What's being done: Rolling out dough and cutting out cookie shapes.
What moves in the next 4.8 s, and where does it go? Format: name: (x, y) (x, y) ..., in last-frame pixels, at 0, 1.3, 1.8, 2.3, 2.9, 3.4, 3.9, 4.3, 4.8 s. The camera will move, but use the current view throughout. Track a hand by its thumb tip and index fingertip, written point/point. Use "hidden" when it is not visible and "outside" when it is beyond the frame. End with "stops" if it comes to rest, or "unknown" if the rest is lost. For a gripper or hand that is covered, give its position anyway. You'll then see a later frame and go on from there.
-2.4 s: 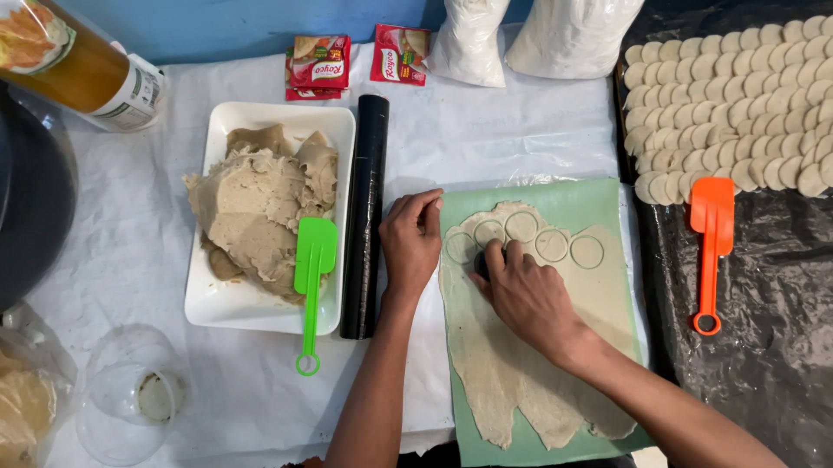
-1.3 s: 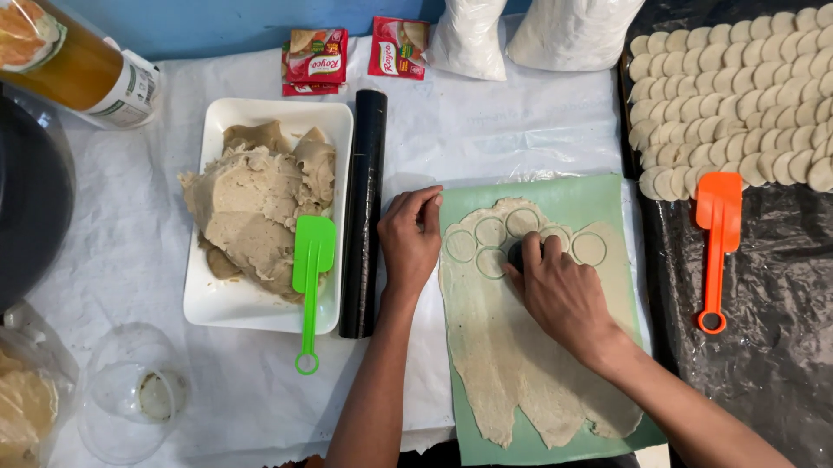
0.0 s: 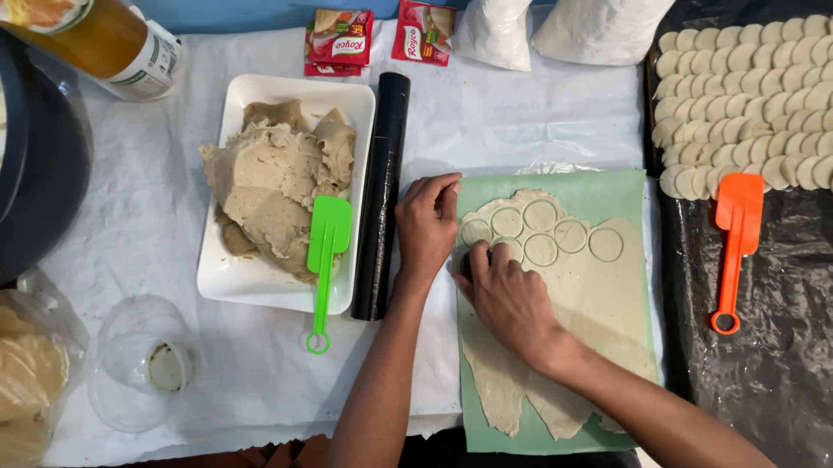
small black round cutter: (470, 265) (571, 263) (614, 269) (618, 276) (610, 277) (480, 299) (469, 302) (501, 300) (503, 292)
right hand: (461, 276)/(490, 259) (554, 268)/(595, 265) (597, 276)/(632, 267) (600, 285)/(640, 274) (589, 282)/(627, 272) (471, 319)/(492, 283) (456, 314)/(483, 286) (487, 316)/(517, 287) (494, 309)/(518, 275)

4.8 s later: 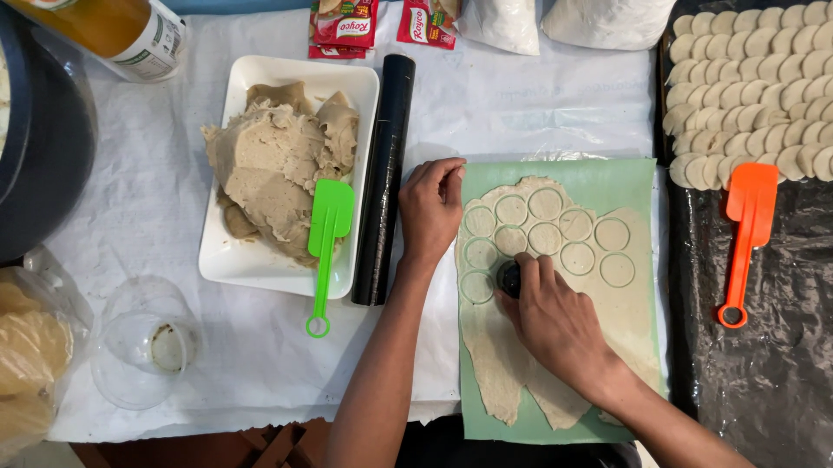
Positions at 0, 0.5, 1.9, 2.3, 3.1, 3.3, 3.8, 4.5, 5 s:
small black round cutter: (509, 277) (503, 273) (601, 273) (542, 282) (464, 277) (479, 274) (503, 265) (544, 255) (537, 255)
green mat with rolled dough sheet: (561, 298) (561, 298) (550, 287) (552, 252) stops
left hand: (460, 169)/(461, 161) (461, 167)/(463, 161) (469, 161)/(464, 160) (446, 133)/(446, 124) stops
right hand: (499, 293)/(524, 259) (490, 289)/(522, 262) (584, 281)/(617, 267) (528, 295)/(558, 264) (452, 291)/(482, 266) (468, 286)/(500, 264) (487, 278)/(521, 259) (525, 271)/(558, 251) (519, 262)/(557, 254)

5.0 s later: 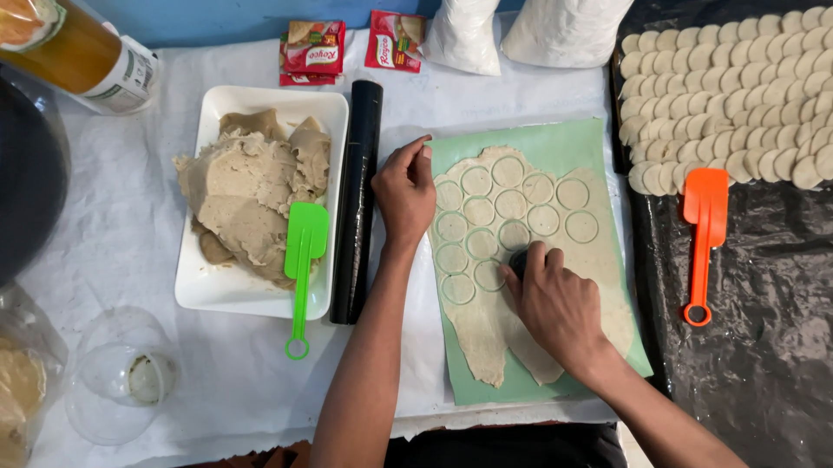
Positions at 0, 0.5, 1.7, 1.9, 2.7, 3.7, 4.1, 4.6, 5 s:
small black round cutter: (519, 264) (536, 260) (616, 247) (614, 262) (600, 251) (458, 301) (458, 301) (499, 294) (490, 292)
green mat with rolled dough sheet: (532, 259) (532, 259) (532, 259) (532, 259) (532, 259) (525, 241) stops
right hand: (502, 272)/(538, 262) (524, 267)/(557, 251) (591, 253)/(629, 242) (596, 269)/(636, 251) (582, 252)/(625, 252) (446, 321)/(472, 293) (449, 316)/(476, 289) (485, 310)/(514, 280) (479, 302)/(513, 279)

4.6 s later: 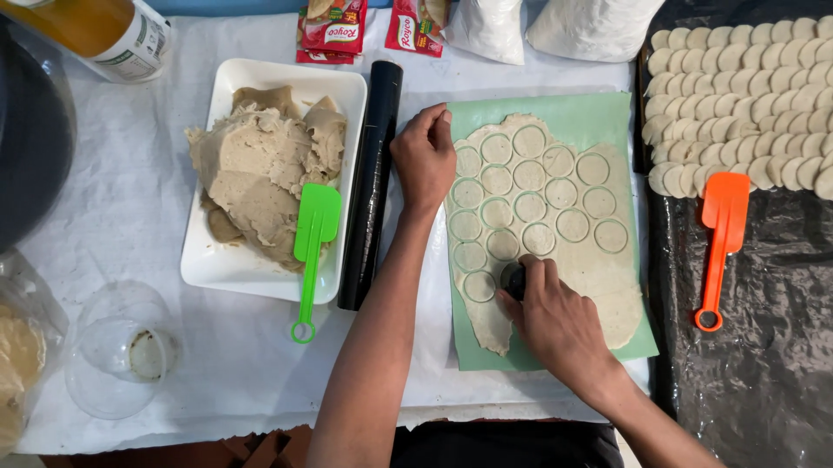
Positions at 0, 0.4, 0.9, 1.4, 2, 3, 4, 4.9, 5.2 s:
small black round cutter: (514, 278) (504, 277) (553, 266) (541, 267) (588, 264) (645, 268) (628, 267) (648, 342) (629, 309)
green mat with rolled dough sheet: (547, 229) (547, 229) (547, 229) (547, 229) (547, 229) (547, 229) (547, 229) (537, 220) (513, 202)
left hand: (446, 114)/(444, 107) (445, 115)/(443, 108) (446, 111)/(445, 104) (446, 114)/(444, 108) (446, 112)/(444, 105) (452, 112)/(449, 105) (453, 111)/(450, 104) (460, 354)/(469, 375) (440, 336)/(446, 355)
right hand: (499, 293)/(530, 265) (492, 285)/(528, 265) (534, 280)/(569, 263) (526, 277)/(565, 267) (569, 274)/(608, 259) (623, 270)/(663, 259) (611, 274)/(653, 278) (637, 345)/(663, 339) (613, 313)/(648, 308)

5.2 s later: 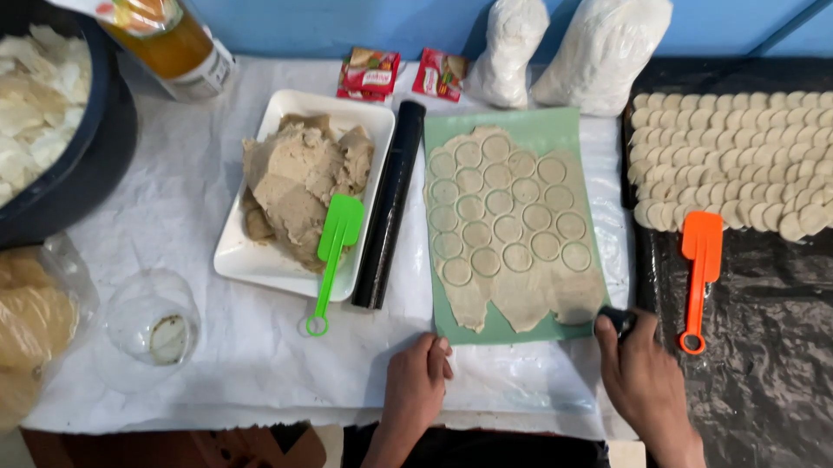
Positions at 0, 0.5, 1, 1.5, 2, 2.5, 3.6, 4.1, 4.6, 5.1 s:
small black round cutter: (614, 322) (478, 304) (458, 304) (522, 283) (501, 292) (495, 292) (522, 289) (575, 289) (560, 291) (594, 282)
left hand: (443, 338)/(447, 359) (449, 344)/(425, 360) (452, 351)/(428, 365) (455, 350)/(431, 367) (449, 349)/(431, 363) (449, 350)/(431, 367) (449, 350)/(430, 368) (448, 351)/(431, 366) stops
right hand: (600, 324)/(631, 323) (464, 317)/(488, 287) (448, 311)/(475, 287) (509, 291)/(536, 268) (489, 304)/(510, 278) (485, 299)/(514, 283) (514, 292)/(544, 281) (567, 295)/(597, 276) (546, 297)/(578, 286) (578, 291)/(605, 291)

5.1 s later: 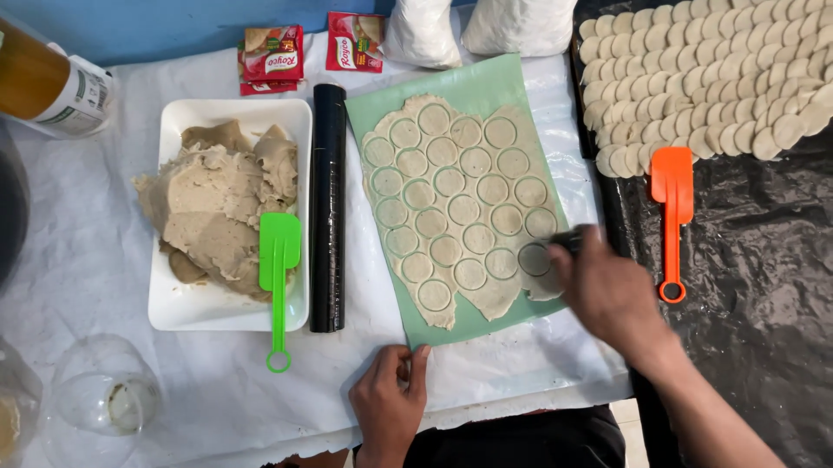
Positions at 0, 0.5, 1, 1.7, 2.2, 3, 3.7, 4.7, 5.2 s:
small black round cutter: (566, 244) (599, 273) (593, 284) (572, 196) (557, 129) stops
green mat with rolled dough sheet: (461, 198) (459, 202) (460, 195) (469, 216) (472, 227) stops
orange spatula: (672, 217) (672, 217) (672, 217) (672, 217) (672, 217) (712, 203) (460, 287) (450, 254) (460, 244)
left hand: (424, 349)/(411, 366) (402, 326)/(402, 301) (352, 245)/(383, 251) (374, 228)/(398, 204) (377, 251)/(389, 217) (357, 252)/(396, 220) (353, 256)/(396, 222) (340, 256)/(398, 226) (344, 256)/(399, 223)
right hand: (548, 262)/(577, 254) (582, 278)/(616, 261) (581, 286)/(611, 272) (604, 235)/(635, 226) (545, 157)/(579, 100) (700, 234)/(719, 241) (479, 311)/(480, 289) (471, 272)/(471, 263) (477, 266)/(481, 250)

